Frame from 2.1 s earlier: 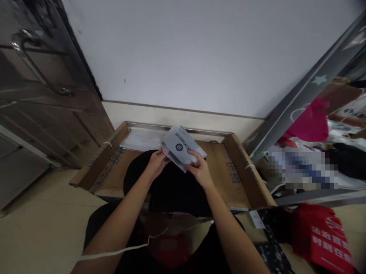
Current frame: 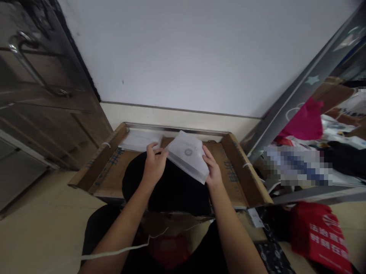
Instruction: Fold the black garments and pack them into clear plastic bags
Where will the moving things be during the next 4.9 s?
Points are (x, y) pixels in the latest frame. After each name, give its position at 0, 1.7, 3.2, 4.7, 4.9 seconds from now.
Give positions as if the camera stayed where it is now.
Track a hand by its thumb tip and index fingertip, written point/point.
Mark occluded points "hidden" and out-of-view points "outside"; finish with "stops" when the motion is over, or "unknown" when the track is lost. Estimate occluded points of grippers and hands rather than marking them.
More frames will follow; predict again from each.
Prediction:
left hand: (167, 152)/(158, 144) (140, 149)/(137, 140) (175, 168)/(181, 170) (158, 182)/(158, 174) (156, 185)/(156, 177)
right hand: (203, 157)/(202, 148) (202, 158)/(199, 149) (197, 160)/(196, 153) (199, 171)/(199, 168) (199, 174)/(198, 170)

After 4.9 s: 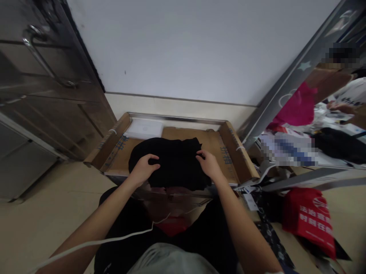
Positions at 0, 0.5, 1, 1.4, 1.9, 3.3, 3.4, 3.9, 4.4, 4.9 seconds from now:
left hand: (159, 165)/(158, 160) (157, 166)/(157, 159) (155, 166)/(156, 157) (156, 163)/(159, 159) (158, 161)/(162, 150) (179, 159)/(181, 151) (175, 155)/(180, 148) (133, 148)/(137, 147) (136, 154)/(135, 149) (136, 151)/(136, 148)
right hand: (197, 156)/(196, 154) (196, 158)/(195, 156) (216, 190)/(204, 178) (211, 182)/(204, 182) (207, 147)/(205, 147) (198, 141)/(197, 134) (196, 144)/(195, 134) (198, 143)/(195, 138) stops

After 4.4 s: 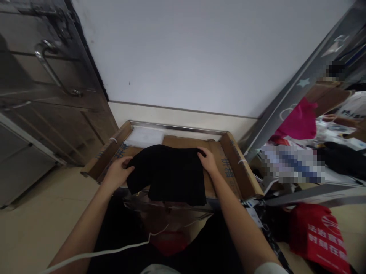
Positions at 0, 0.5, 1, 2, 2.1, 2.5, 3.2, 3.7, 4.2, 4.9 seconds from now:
black garment: (170, 170) (170, 169) (170, 170) (169, 170) (169, 170) (169, 170) (169, 170) (172, 171) (176, 174) (175, 171)
left hand: (135, 164)/(134, 158) (135, 161)/(135, 157) (137, 173)/(137, 160) (139, 149)/(141, 150) (138, 149)/(141, 150) (138, 149)/(140, 151) (142, 159)/(140, 150) (153, 156)/(159, 147) (176, 163)/(181, 154) (170, 148)/(167, 147)
right hand: (199, 153)/(196, 148) (199, 153)/(196, 148) (200, 153)/(196, 149) (203, 151)/(201, 150) (203, 151)/(200, 150) (200, 150)/(199, 149) (199, 152)/(200, 152) (201, 151)/(204, 153) (200, 152)/(204, 153) (200, 151)/(200, 149)

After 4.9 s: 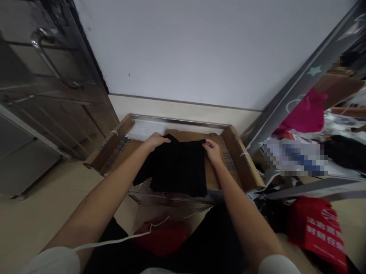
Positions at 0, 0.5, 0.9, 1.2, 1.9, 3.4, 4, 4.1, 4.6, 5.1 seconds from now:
black garment: (177, 164) (178, 156) (177, 164) (177, 164) (174, 162) (188, 169) (190, 164) (190, 164) (191, 164) (194, 160)
left hand: (172, 141)/(168, 141) (165, 129)/(164, 127) (152, 165)/(155, 165) (152, 166)/(156, 166) (166, 153)/(166, 148) (191, 162)/(193, 159) (185, 154)/(183, 151) (186, 158)/(182, 157) (188, 154)/(188, 154) (194, 164)/(190, 160)

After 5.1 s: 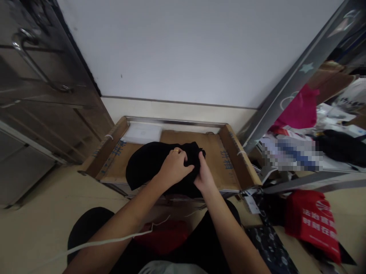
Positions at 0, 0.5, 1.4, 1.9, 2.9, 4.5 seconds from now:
frosted plastic bag: (142, 133) (142, 133) (142, 133) (144, 131) (148, 125) (175, 161)
left hand: (192, 165)/(187, 162) (192, 167)/(192, 168) (141, 139)/(145, 136) (139, 139)/(140, 141) (150, 133)/(151, 131) (188, 159)/(184, 161)
right hand: (199, 152)/(189, 152) (205, 150)/(192, 151) (200, 160)/(197, 159) (200, 162)/(196, 160) (197, 162)/(196, 158) (188, 163)/(185, 159)

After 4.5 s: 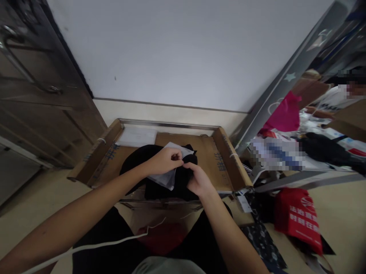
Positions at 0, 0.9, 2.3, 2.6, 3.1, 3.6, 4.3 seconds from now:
frosted plastic bag: (169, 166) (179, 158) (169, 167) (172, 161) (175, 156) (167, 157) (165, 138)
left hand: (183, 162)/(179, 164) (188, 162)/(183, 163) (183, 158)/(179, 157) (173, 153)/(171, 153) (162, 145)/(163, 146) (166, 149)/(168, 150) (147, 141)/(149, 143)

